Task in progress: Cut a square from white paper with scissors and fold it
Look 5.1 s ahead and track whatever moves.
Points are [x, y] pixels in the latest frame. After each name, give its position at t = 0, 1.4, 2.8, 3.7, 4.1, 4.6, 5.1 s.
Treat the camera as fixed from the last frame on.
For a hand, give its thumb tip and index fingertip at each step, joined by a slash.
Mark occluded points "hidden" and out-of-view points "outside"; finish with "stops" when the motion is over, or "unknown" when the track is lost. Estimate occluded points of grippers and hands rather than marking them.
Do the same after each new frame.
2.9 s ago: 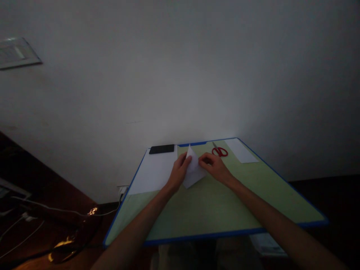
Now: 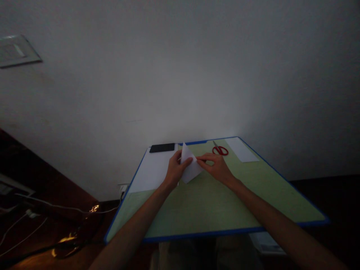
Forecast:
folded white paper square: [191, 165] [192, 166] [198, 154] [198, 157] [192, 174] stops
left hand: [193, 158]/[189, 152] [194, 159]/[190, 151] [191, 156]/[190, 153] [189, 156]/[190, 153] [191, 155]/[191, 153] [185, 150]/[190, 154] [187, 152]/[189, 153]
right hand: [199, 162]/[195, 161] [198, 161]/[198, 161] [206, 151]/[206, 151] [206, 152]/[206, 152] [198, 166]/[197, 167] stops

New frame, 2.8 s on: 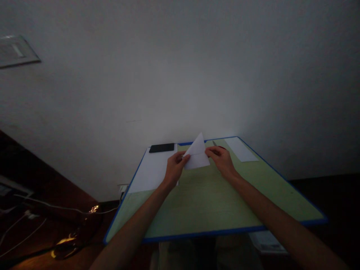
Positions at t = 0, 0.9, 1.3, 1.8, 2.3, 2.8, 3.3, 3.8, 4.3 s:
folded white paper square: [197, 154] [197, 157] [191, 174] stops
left hand: [191, 155]/[189, 153] [188, 155]/[189, 152] [190, 155]/[191, 153] [185, 150]/[189, 154] [187, 151]/[188, 152] [185, 150]/[188, 151] [183, 149]/[187, 152] [182, 150]/[188, 152] [187, 152]/[189, 154]
right hand: [206, 151]/[205, 151] [206, 152]/[206, 151] [197, 166]/[196, 167] stops

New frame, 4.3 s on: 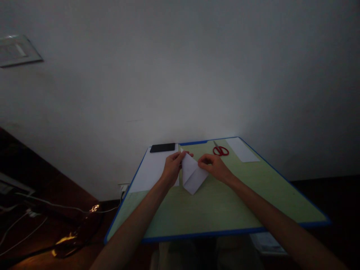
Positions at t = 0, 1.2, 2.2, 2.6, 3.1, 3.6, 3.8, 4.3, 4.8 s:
folded white paper square: [193, 174] [193, 167] [194, 165] [197, 157] [195, 158] [195, 160] [195, 161] [195, 163] [194, 165]
left hand: [187, 152]/[189, 154] [189, 155]/[191, 160] [190, 155]/[194, 156] [192, 157]/[193, 154] [187, 153]/[187, 152] [185, 151]/[185, 150] [184, 150]/[184, 149] stops
right hand: [199, 164]/[198, 165] [200, 160]/[198, 158] [199, 159]/[196, 154] [206, 159]/[197, 153] [205, 159]/[196, 153] [203, 159]/[197, 154] [203, 158]/[197, 153] [201, 157]/[195, 153] [200, 159]/[194, 155]

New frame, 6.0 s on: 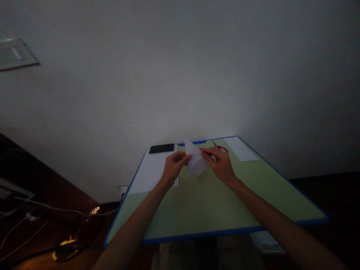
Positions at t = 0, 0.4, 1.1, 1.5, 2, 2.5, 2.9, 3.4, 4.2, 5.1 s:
folded white paper square: [195, 160] [196, 160] [197, 160] [201, 157] [203, 153] [197, 158] [192, 166] [189, 170] [189, 169] [189, 175]
left hand: [191, 156]/[190, 156] [194, 159]/[189, 163] [191, 156]/[187, 161] [197, 161]/[194, 169] [189, 155]/[192, 159] [194, 161]/[190, 164] [184, 152]/[183, 162] [182, 153]/[181, 162] [181, 152]/[181, 162] [183, 152]/[183, 155]
right hand: [203, 154]/[199, 150] [205, 151]/[202, 148] [204, 153]/[202, 149] [208, 149]/[207, 145] [214, 144]/[213, 141] [206, 151]/[204, 148] [199, 158]/[197, 155] [196, 164]/[193, 158] [196, 163]/[192, 156] [193, 165]/[189, 158]

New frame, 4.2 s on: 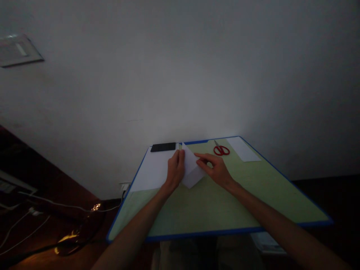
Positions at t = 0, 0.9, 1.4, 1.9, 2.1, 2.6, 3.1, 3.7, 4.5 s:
folded white paper square: [191, 168] [191, 174] [191, 175] [190, 175] [190, 174] [191, 168] [191, 170] [191, 170] [199, 178]
left hand: [183, 151]/[183, 161] [186, 151]/[186, 154] [184, 151]/[182, 154] [182, 151]/[183, 153] [181, 150]/[181, 153] [186, 150]/[185, 160] [184, 152]/[182, 162] [185, 151]/[184, 162] [200, 162]/[199, 169]
right hand: [198, 162]/[194, 155] [196, 164]/[191, 157] [194, 166]/[191, 160] [195, 166]/[191, 160] [195, 167]/[191, 161] [197, 163]/[193, 156] [196, 165]/[193, 158] [196, 165]/[193, 158] [199, 158]/[202, 163]

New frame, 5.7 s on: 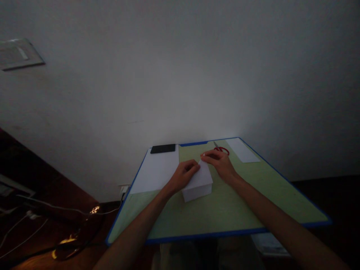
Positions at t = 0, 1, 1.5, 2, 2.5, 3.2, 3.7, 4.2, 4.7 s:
folded white paper square: [198, 181] [198, 178] [201, 175] [209, 165] [209, 166] [207, 161] [201, 162] [199, 168] [198, 166]
left hand: [200, 166]/[197, 173] [200, 164]/[199, 170] [198, 167]/[195, 173] [197, 168]/[195, 175] [194, 168]/[192, 175] [199, 164]/[197, 158] [194, 159]/[191, 166] [194, 158]/[196, 167] [195, 160]/[196, 160]
right hand: [201, 158]/[202, 156] [199, 159]/[202, 164] [202, 156]/[204, 159] [213, 147]/[215, 152] [216, 144]/[215, 145] [218, 141]/[211, 143] [203, 157]/[203, 151] [199, 160]/[199, 157] [199, 160]/[200, 158]

